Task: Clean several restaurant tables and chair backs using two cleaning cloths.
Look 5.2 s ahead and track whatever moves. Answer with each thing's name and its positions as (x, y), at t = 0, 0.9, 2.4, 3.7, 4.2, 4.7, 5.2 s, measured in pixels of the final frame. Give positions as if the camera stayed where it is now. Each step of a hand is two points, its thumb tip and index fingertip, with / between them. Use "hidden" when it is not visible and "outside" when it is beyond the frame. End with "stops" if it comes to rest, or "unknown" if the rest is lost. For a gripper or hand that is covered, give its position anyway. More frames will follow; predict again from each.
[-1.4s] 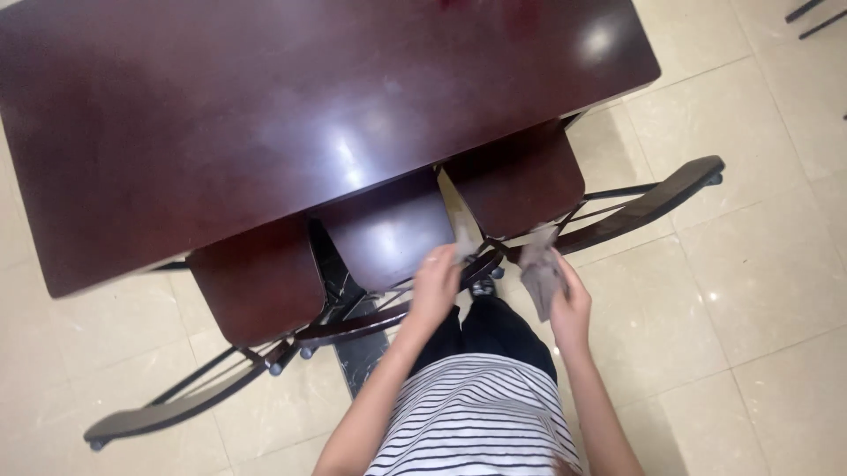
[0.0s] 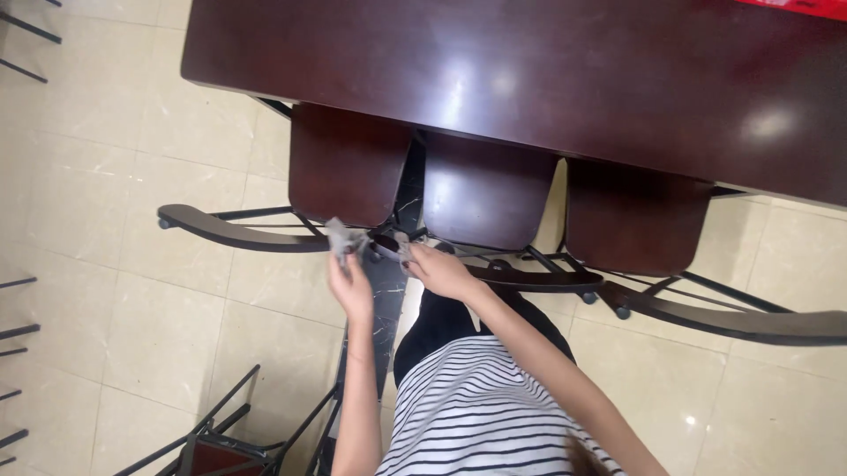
grey cleaning cloth: (344, 241) (340, 240) (451, 249) (417, 258) stops
grey cleaning cloth: (404, 249) (428, 249) hidden (506, 297) (494, 297) (494, 286) (467, 280)
left hand: (346, 252)/(342, 245) (330, 235)/(338, 231) (441, 274)/(445, 256) (397, 273)/(413, 262) (401, 268)/(417, 257) stops
right hand: (417, 267)/(417, 256) (418, 254)/(418, 245) (521, 268)/(525, 281) (510, 294)/(520, 289) (497, 299)/(500, 293) (488, 280)/(498, 273) (476, 281)/(481, 285)

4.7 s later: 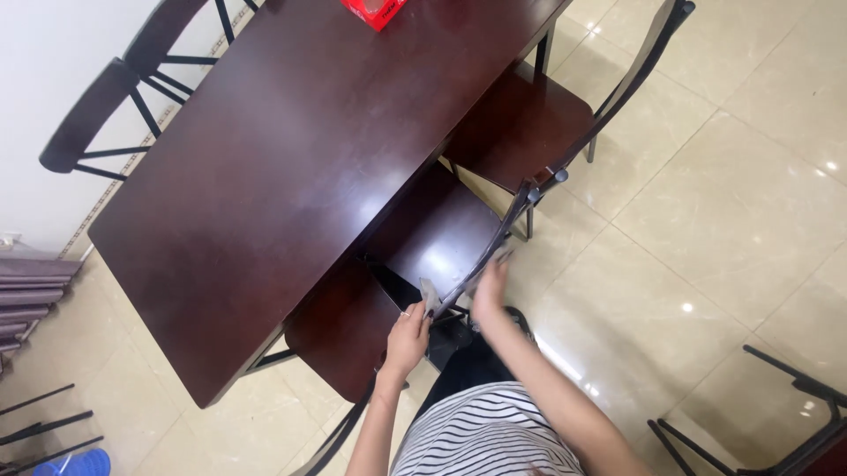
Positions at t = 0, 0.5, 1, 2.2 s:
grey cleaning cloth: (429, 295) (426, 294) (418, 305) (282, 451)
grey cleaning cloth: (500, 254) (481, 272) (482, 271) (363, 383)
left hand: (429, 318)/(428, 302) (425, 317)/(424, 303) (414, 327)/(414, 311) (288, 473)/(285, 456)
right hand: (490, 254)/(493, 245) (482, 264)/(495, 265) (481, 269)/(484, 263) (339, 418)/(346, 411)

